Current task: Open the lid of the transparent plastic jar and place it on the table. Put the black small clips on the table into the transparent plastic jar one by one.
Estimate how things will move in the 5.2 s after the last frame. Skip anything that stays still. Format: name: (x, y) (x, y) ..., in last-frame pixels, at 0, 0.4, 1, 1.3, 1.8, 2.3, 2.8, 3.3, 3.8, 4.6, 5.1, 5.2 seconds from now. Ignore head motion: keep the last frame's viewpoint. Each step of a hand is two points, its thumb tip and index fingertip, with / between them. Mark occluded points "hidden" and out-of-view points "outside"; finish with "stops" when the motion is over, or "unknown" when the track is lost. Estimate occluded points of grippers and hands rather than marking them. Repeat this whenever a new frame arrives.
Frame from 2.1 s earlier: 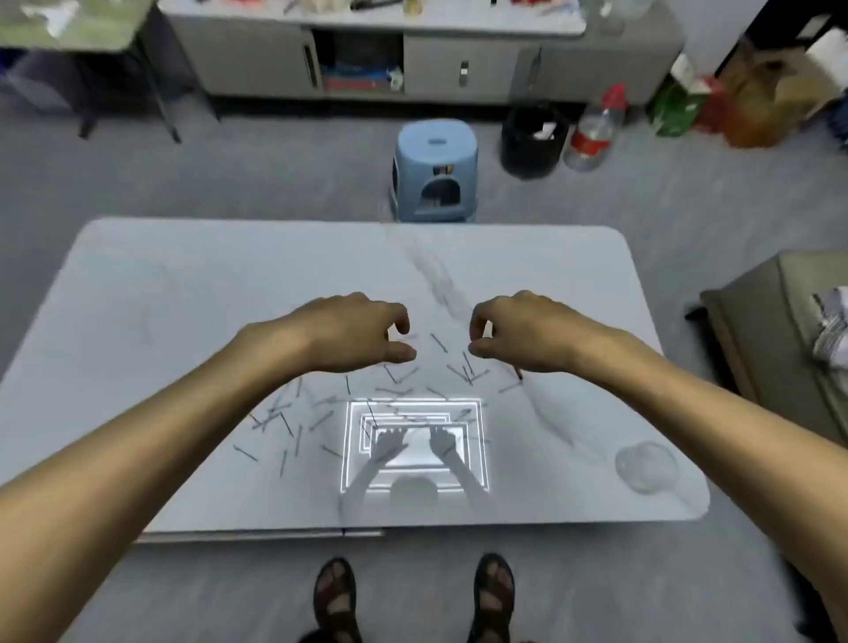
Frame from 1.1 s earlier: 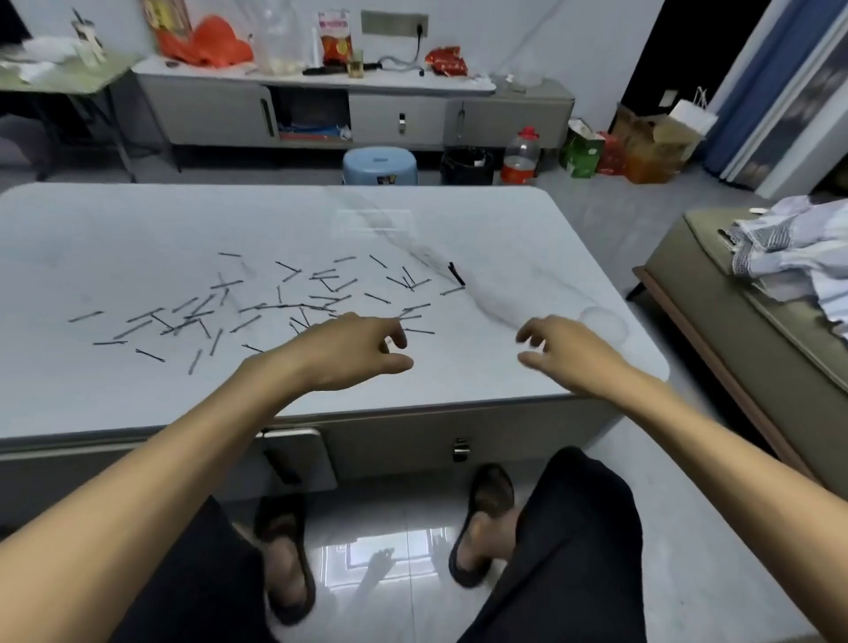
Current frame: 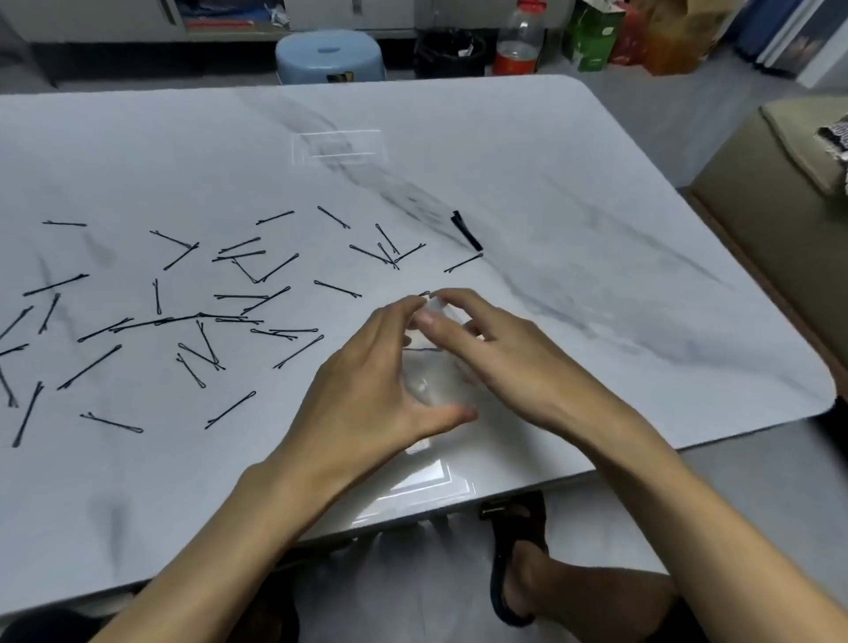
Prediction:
transparent plastic jar: (427, 355) (400, 346) (408, 350) (429, 355) (481, 358) (467, 359) (193, 416) outside outside outside outside outside
round translucent jar lid: (448, 325) (422, 320) (434, 334) (470, 341) (629, 337) (614, 350) (608, 414) hidden hidden hidden hidden hidden
left hand: (477, 414)/(441, 302) (451, 398)/(416, 294) (431, 403)/(418, 294) (459, 416)/(453, 292) (506, 416)/(489, 291) (491, 422)/(468, 290) (233, 504)/(168, 329) outside outside outside outside outside
right hand: (418, 313)/(417, 301) (421, 347)/(425, 257) (424, 331)/(419, 284) (463, 402)/(445, 292) (583, 360)/(631, 288) (576, 358)/(614, 299) (243, 383)/(253, 409) outside outside outside outside outside

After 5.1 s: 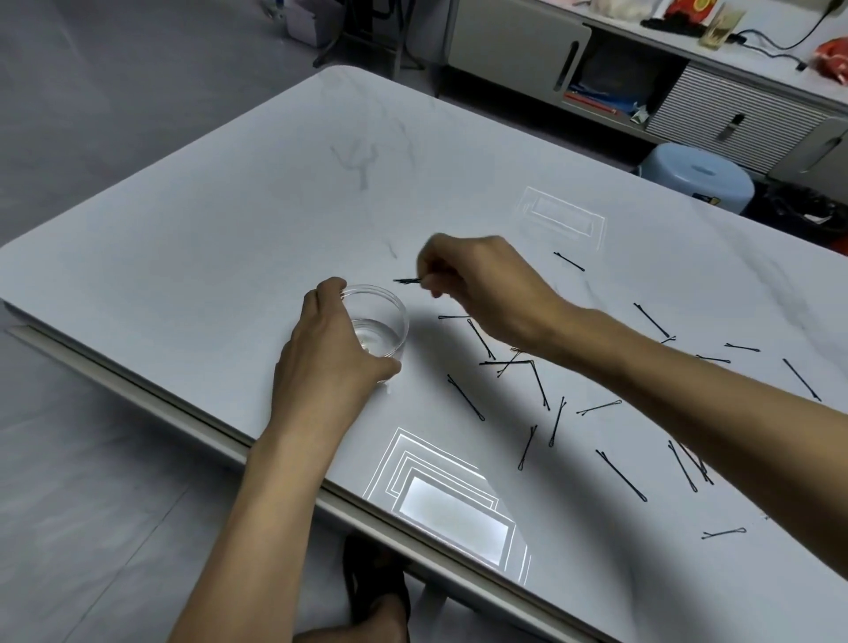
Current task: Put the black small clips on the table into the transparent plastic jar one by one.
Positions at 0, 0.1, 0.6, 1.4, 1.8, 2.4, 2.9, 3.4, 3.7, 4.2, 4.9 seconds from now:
transparent plastic jar: (372, 325) (378, 325) (382, 324) (388, 323) (395, 322) (443, 331) (446, 330) (449, 328) (450, 329) (456, 331) (457, 330)
black bobby pins: (409, 281) (384, 302) (390, 343) hidden hidden hidden hidden hidden hidden hidden hidden
black bobby pins: (454, 317) (454, 317) (454, 317) (441, 384) (464, 355) hidden hidden hidden hidden hidden hidden
black bobby pins: (505, 362) (505, 362) (505, 362) (505, 362) (505, 362) (505, 362) (494, 367) (526, 357) (536, 335) hidden hidden
left hand: (395, 358)/(343, 279) (402, 358)/(351, 277) (402, 357)/(354, 278) (407, 357)/(359, 277) (416, 357)/(368, 277) (460, 367)/(421, 282) (463, 363)/(424, 279) (467, 363)/(426, 280) (467, 362)/(428, 280) (474, 365)/(434, 280) (475, 365)/(436, 279)
right hand: (439, 280)/(426, 281) (408, 299)/(399, 299) (464, 335)/(466, 311) (468, 391)/(469, 391) (508, 363)/(492, 358) (535, 354)/(526, 326) (515, 357)/(510, 355) (548, 353)/(542, 350) (570, 334)/(554, 330) (536, 301)/(519, 286) (520, 336)/(516, 327)

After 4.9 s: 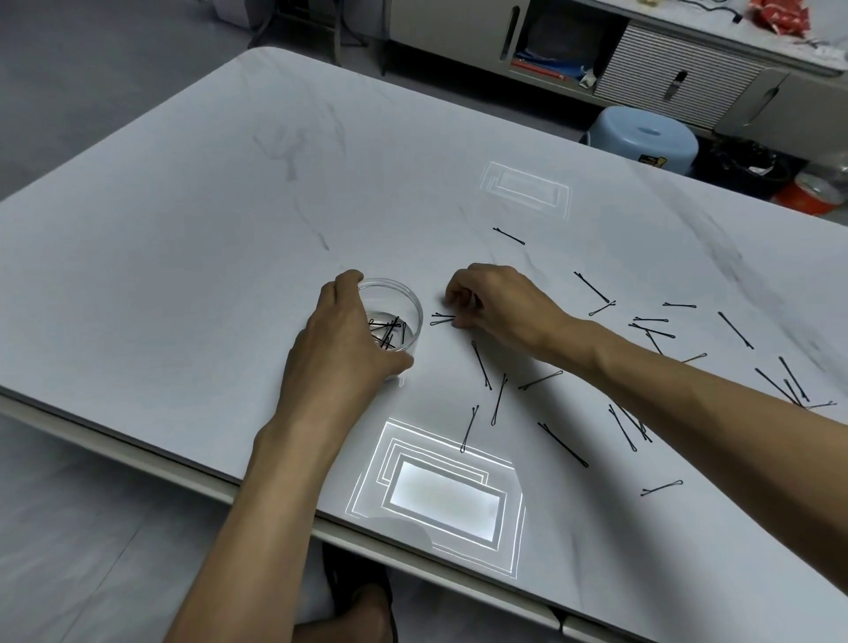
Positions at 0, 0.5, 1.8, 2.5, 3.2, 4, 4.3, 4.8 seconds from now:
transparent plastic jar: (387, 318) (388, 320) (407, 323) (411, 323) (435, 329) (443, 326) (444, 326) (450, 328)
black bobby pins: (445, 318) (470, 348) hidden hidden hidden hidden hidden hidden
black bobby pins: (500, 399) (500, 399) (499, 402) (463, 431) hidden hidden hidden hidden
black bobby pins: (509, 236) (509, 236) (509, 236) (509, 236) (509, 236) (509, 236) (508, 235) (501, 306)
left hand: (408, 352)/(360, 268) (410, 352)/(362, 269) (427, 358)/(384, 273) (431, 358)/(389, 273) (451, 366)/(415, 280) (462, 362)/(421, 275) (462, 362)/(423, 275) (469, 365)/(431, 276)
right hand: (459, 317)/(455, 308) (484, 354)/(485, 350) (507, 410)/(458, 393) (484, 419)/(465, 422) (546, 378)/(542, 373) (520, 239)/(519, 227) (507, 246)/(510, 253) (501, 336)/(489, 303)

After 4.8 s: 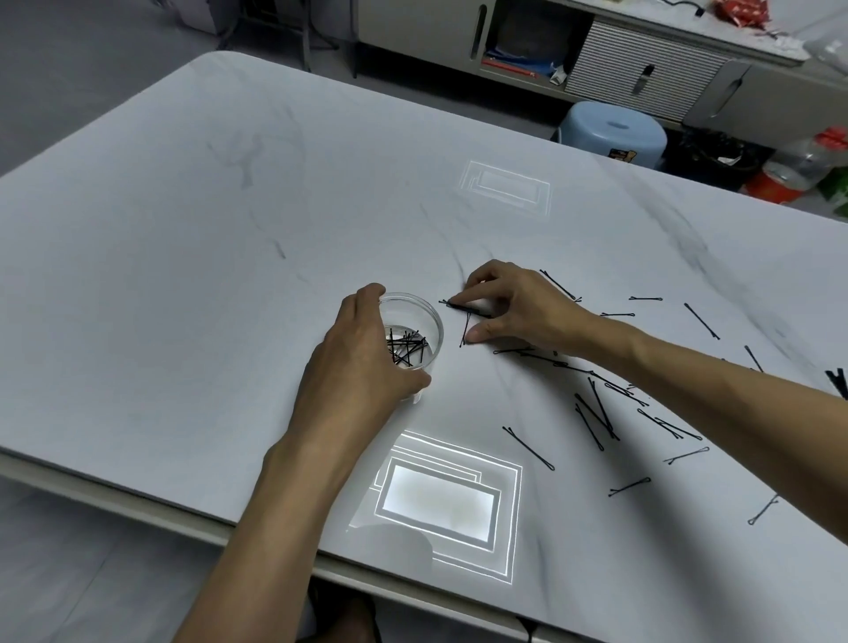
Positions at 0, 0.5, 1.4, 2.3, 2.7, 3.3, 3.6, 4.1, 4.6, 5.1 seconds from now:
transparent plastic jar: (407, 334) (407, 332) (413, 333) (415, 336) (432, 340) (441, 335) (445, 336) (459, 339) (462, 339) (466, 340)
black bobby pins: (464, 308) (457, 324) (475, 321) hidden hidden hidden hidden hidden hidden hidden
black bobby pins: (529, 448) (529, 448) (529, 448) (529, 448) (522, 427) (508, 352) (509, 349) hidden hidden hidden
black bobby pins: (558, 285) (558, 285) (558, 285) (558, 285) (558, 285) (558, 285) (558, 285) (549, 284) (541, 284) (527, 288)
left hand: (427, 371)/(385, 281) (428, 370)/(386, 281) (432, 372)/(391, 282) (436, 374)/(395, 283) (451, 378)/(410, 287) (459, 373)/(420, 285) (463, 376)/(426, 286) (478, 379)/(438, 286) (480, 379)/(443, 287) (485, 378)/(448, 287)
right hand: (464, 339)/(452, 305) (466, 330)/(459, 323) (487, 321)/(484, 313) (461, 319)/(460, 306) (553, 424)/(543, 427) (530, 352)/(524, 349) (536, 334)/(532, 343) (485, 298)/(476, 294) (538, 297)/(552, 302) (546, 286)/(541, 294)

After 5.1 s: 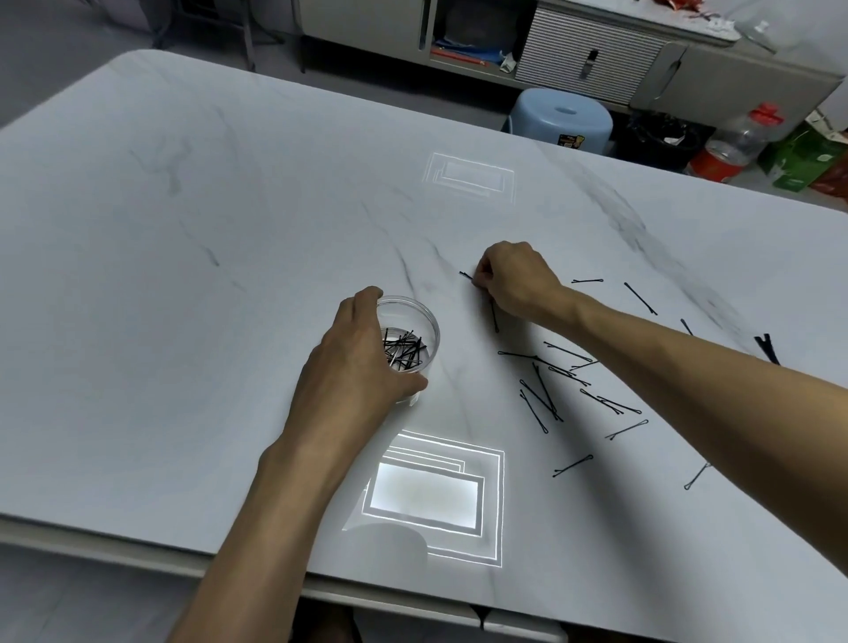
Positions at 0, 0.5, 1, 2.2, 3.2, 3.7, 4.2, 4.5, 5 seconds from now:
transparent plastic jar: (404, 337) (405, 339) (408, 337) (396, 338) (431, 342) (439, 343) (460, 353) (468, 355) (494, 360)
black bobby pins: (472, 278) (484, 309) (499, 303) (458, 349) hidden hidden hidden hidden hidden
black bobby pins: (517, 354) (517, 354) (517, 354) (517, 354) (517, 354) (533, 376) (528, 391) (548, 372) hidden
left hand: (425, 373)/(382, 284) (425, 377)/(382, 287) (428, 375)/(385, 286) (417, 375)/(373, 286) (449, 380)/(411, 291) (460, 382)/(421, 295) (479, 390)/(441, 302) (488, 397)/(454, 303) (511, 405)/(483, 307)
right hand: (489, 276)/(485, 284) (502, 313)/(497, 316) (521, 299)/(516, 292) (468, 355)/(471, 354) (518, 360)/(527, 351) (539, 379)/(550, 383) (563, 395)/(554, 394) (584, 382)/(574, 381) (557, 362)/(557, 351)

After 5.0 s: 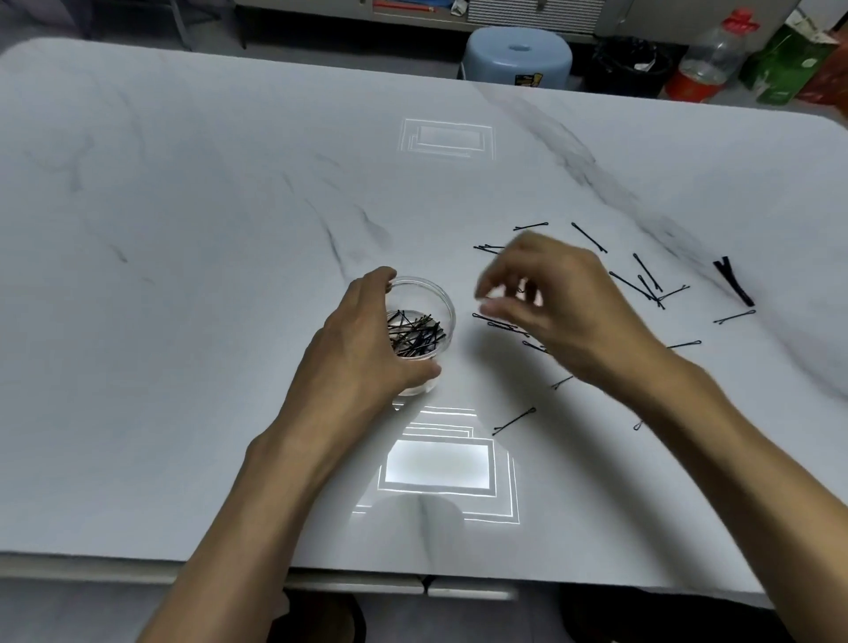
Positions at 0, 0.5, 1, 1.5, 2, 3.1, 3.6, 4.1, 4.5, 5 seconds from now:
transparent plastic jar: (415, 321) (433, 318) (440, 318) (442, 319) (447, 318) (431, 319) stops
black bobby pins: (514, 422) (502, 408) (497, 413) (563, 378) (537, 361) hidden hidden hidden hidden hidden
black bobby pins: (492, 320) (492, 320) (492, 320) (492, 320) (492, 320) (487, 320) (484, 266) hidden hidden hidden
left hand: (437, 366)/(398, 266) (455, 363)/(415, 266) (463, 363)/(422, 265) (470, 365)/(427, 268) (471, 363)/(431, 268) (455, 363)/(411, 267) stops
right hand: (477, 315)/(474, 302) (541, 384)/(527, 388) (518, 388)/(508, 399) (568, 373)/(564, 351) (559, 357)/(563, 356) (504, 327)/(502, 319) (515, 264)/(510, 269) (525, 321)/(515, 288) (521, 303)/(513, 305) (535, 300)/(522, 301)

